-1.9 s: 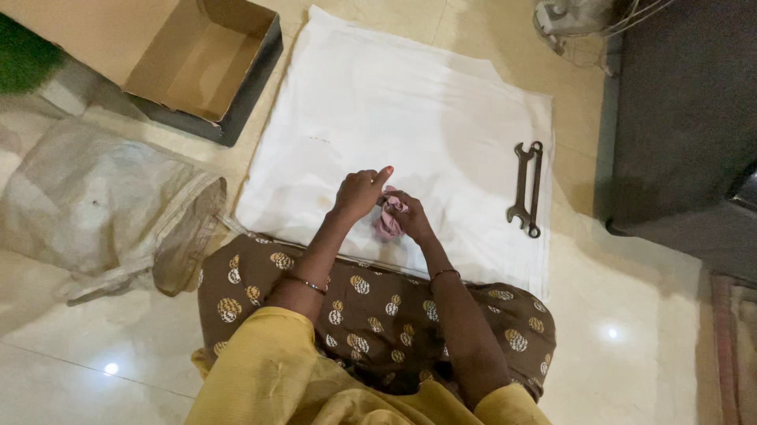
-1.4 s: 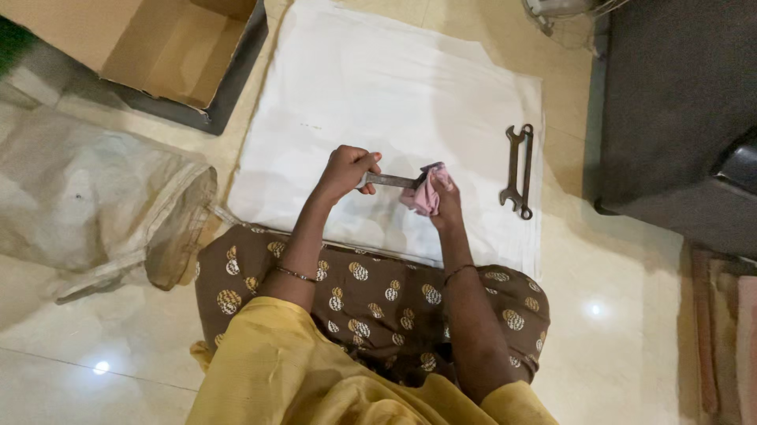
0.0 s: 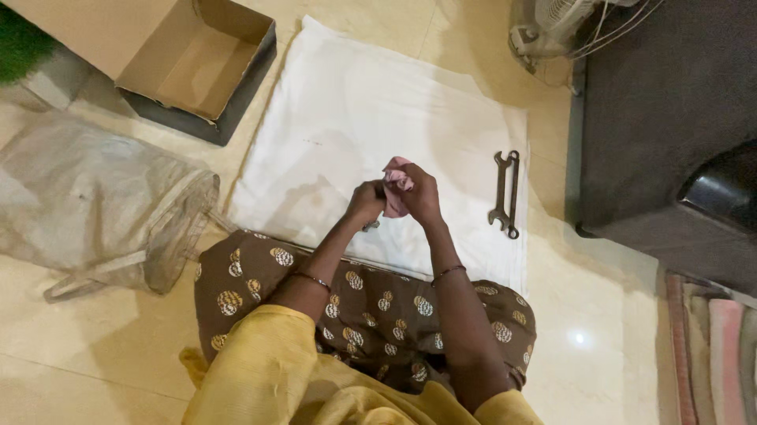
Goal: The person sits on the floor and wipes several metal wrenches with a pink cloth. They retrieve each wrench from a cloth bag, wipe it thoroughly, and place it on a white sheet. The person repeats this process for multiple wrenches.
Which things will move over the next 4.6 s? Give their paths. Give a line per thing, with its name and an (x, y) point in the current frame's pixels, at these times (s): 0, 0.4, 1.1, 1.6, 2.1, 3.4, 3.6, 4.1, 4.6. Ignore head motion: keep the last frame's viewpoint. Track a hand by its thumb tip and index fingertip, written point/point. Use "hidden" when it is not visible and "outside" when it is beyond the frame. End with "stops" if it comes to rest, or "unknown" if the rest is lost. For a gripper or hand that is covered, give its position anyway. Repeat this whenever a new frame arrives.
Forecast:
pink cloth: (396, 185) (403, 205) (393, 199) (399, 198) (385, 215) (434, 194) (440, 177) (449, 170) (425, 183)
dark double open-ended wrench: (375, 213) (387, 198) (393, 179) (388, 187) (383, 196) (393, 183) (404, 181) (390, 182) (389, 187)
left hand: (390, 196)/(388, 197) (390, 175)/(394, 177) (388, 168)/(396, 167) (396, 171)/(406, 166) (387, 166)/(399, 175) (373, 161)/(373, 169) (393, 177)/(392, 179) (405, 177)/(402, 177) (407, 180)/(404, 185)
right hand: (388, 184)/(394, 169) (414, 186)/(405, 180) (388, 194)/(397, 175) (396, 185)/(395, 175) (383, 203)/(383, 194) (434, 180)/(440, 171) (432, 171)/(441, 154) (460, 175)/(473, 154) (454, 187)/(437, 176)

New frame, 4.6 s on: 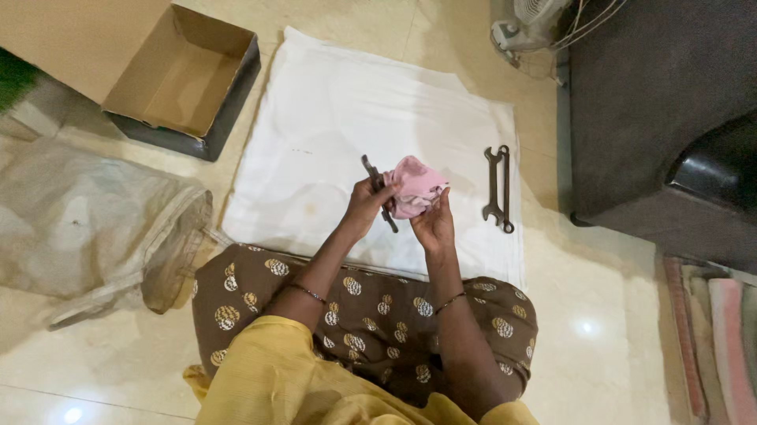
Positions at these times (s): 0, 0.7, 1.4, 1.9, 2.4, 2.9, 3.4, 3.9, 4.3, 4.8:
pink cloth: (415, 188) (431, 181) (394, 201) (386, 208) (382, 227) (379, 230) (369, 209) (374, 230) (378, 208) (383, 209)
dark double open-ended wrench: (380, 194) (381, 200) (378, 219) (377, 215) (376, 212) (378, 204) (374, 205) (369, 205) hidden hidden
left hand: (397, 186)/(394, 191) (403, 199)/(398, 190) (374, 190)/(377, 173) (384, 183)/(391, 176) (384, 186)/(393, 180) (380, 187)/(381, 157) (358, 165)/(363, 157) (380, 171)/(386, 164) (363, 169)/(352, 154) (373, 170)/(369, 152)
right hand: (444, 190)/(427, 179) (441, 175)/(448, 155) (392, 200)/(392, 186) (383, 203)/(382, 192) (378, 220)/(377, 208) (375, 225)/(375, 214) (362, 205)/(365, 190) (368, 223)/(370, 210) (376, 200)/(382, 195) (389, 200)/(391, 190)

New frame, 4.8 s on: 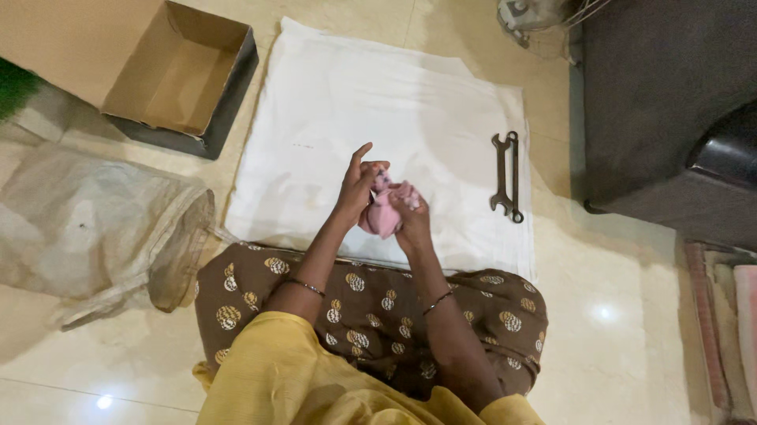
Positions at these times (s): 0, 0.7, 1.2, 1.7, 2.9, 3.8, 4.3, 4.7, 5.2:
pink cloth: (386, 207) (373, 202) (370, 210) (376, 202) (417, 182) (413, 191) (384, 207) (374, 204) (371, 225)
dark double open-ended wrench: hidden hidden hidden (360, 198) (380, 196) (385, 199) (369, 193) (367, 199) (365, 206)
left hand: (375, 166)/(371, 146) (360, 159)/(364, 156) (366, 165)/(350, 168) (358, 188)/(355, 177) (391, 189)/(388, 193) (390, 175)/(386, 200) (365, 161)/(376, 172) (366, 162)/(376, 187) (370, 164)/(382, 165)
right hand: (392, 197)/(394, 187) (369, 196)/(369, 183) (365, 204)/(362, 195) (378, 199)/(379, 190) (416, 181)/(424, 162) (414, 188)/(415, 170) (387, 201)/(388, 186) (371, 203)/(373, 181) (371, 221)/(370, 208)

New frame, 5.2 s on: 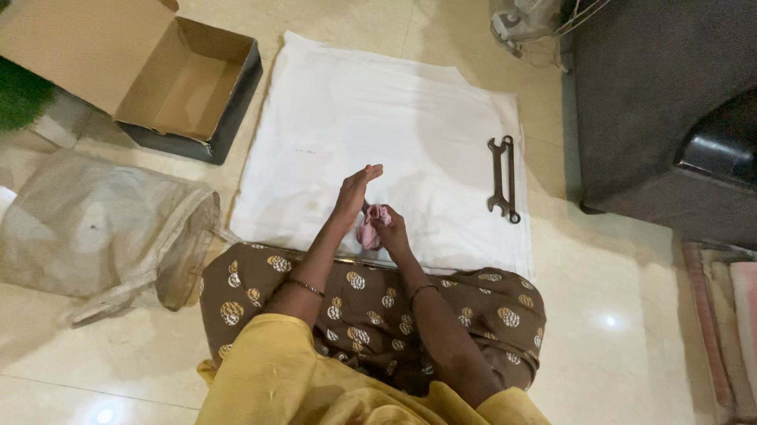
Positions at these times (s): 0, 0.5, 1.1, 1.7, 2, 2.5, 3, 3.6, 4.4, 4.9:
pink cloth: (373, 227) (373, 215) (397, 228) (389, 192) (430, 186) (392, 196) (407, 197) (389, 211) (393, 220) (395, 207)
dark double open-ended wrench: (365, 208) (369, 206) (374, 203) (382, 202) (386, 202) (383, 209) (382, 206) hidden hidden hidden
left hand: (369, 167)/(381, 168) (376, 177)/(382, 168) (358, 159)/(364, 179) (392, 201)/(392, 197) (400, 192)/(404, 194) (393, 194)/(387, 197) (379, 186)/(390, 193) (379, 177)/(364, 175) (380, 179)/(379, 175) (381, 177)/(362, 162)
right hand: (373, 223)/(371, 210) (369, 203)/(369, 192) (403, 216)/(398, 211) (394, 188)/(393, 174) (435, 175)/(436, 162) (394, 189)/(396, 180) (411, 191)/(408, 176) (386, 193)/(383, 192) (390, 219)/(388, 202) (386, 204)/(386, 189)

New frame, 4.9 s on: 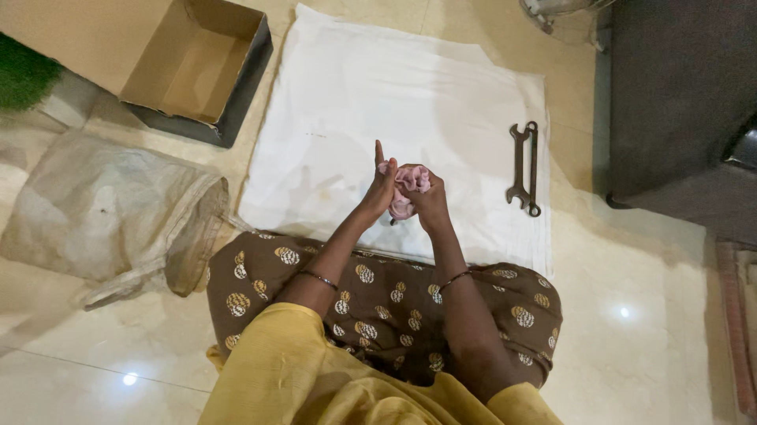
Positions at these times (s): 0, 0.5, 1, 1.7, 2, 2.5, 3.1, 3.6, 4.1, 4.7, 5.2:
pink cloth: (408, 190) (404, 201) (406, 198) (398, 201) (412, 198) (393, 205) (420, 209) (430, 170) (455, 170) (405, 181) (405, 208)
dark double open-ended wrench: hidden hidden hidden hidden (394, 190) (390, 186) (384, 182) (407, 178) (400, 191) (395, 207) (396, 199)
left hand: (394, 158)/(374, 142) (400, 167)/(377, 143) (401, 167)/(406, 149) (391, 157)/(404, 166) (394, 160)/(397, 172) (394, 168)/(391, 175) (370, 160)/(372, 171) (415, 186)/(411, 171) (408, 183)/(406, 180) (399, 167)/(390, 156) (412, 165)/(418, 153)
right hand: (399, 187)/(399, 170) (405, 188)/(402, 183) (399, 186)/(401, 176) (397, 202)/(398, 180) (413, 189)/(418, 181) (389, 204)/(391, 189) (427, 204)/(423, 197) (434, 169)/(433, 151) (453, 159)/(456, 148) (400, 185)/(400, 168) (402, 205)/(400, 189)

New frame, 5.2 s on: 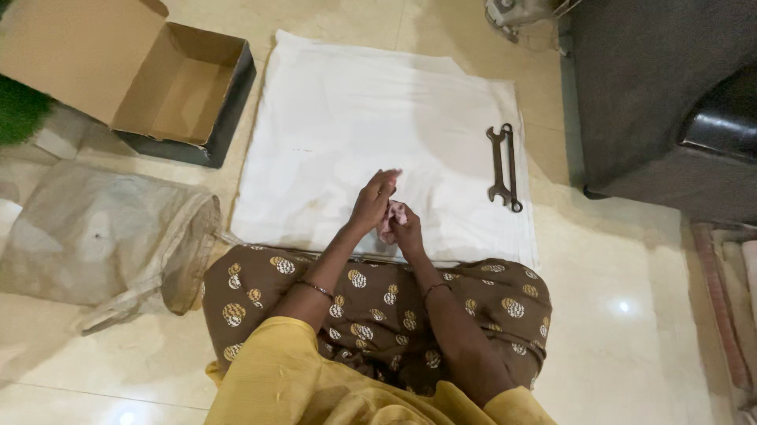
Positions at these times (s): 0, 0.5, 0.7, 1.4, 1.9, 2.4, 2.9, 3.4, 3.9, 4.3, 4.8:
pink cloth: (393, 221) (386, 217) (385, 224) (432, 214) (385, 193) (373, 196) (372, 198) (372, 211) (373, 211) (394, 205) (383, 174)
dark double open-ended wrench: (383, 212) (384, 204) (376, 203) (378, 196) (365, 192) (363, 196) (361, 201) (359, 205) (359, 204) (365, 198) (377, 203)
left hand: (396, 179)/(401, 168) (389, 181)/(397, 189) (382, 173)/(390, 189) (338, 149)/(364, 167) (362, 164)/(369, 187) (348, 162)/(372, 158) (365, 165)/(353, 156) (367, 160)/(352, 147) (367, 170)/(364, 188) (360, 186)/(359, 186) (383, 205)/(381, 205)
right hand: (390, 218)/(387, 203) (384, 214)/(381, 205) (383, 223)/(380, 210) (438, 206)/(439, 199) (384, 191)/(385, 175) (367, 203)/(369, 189) (362, 205)/(362, 190) (367, 213)/(369, 201) (370, 220)/(366, 198) (390, 201)/(389, 189) (381, 184)/(383, 167)

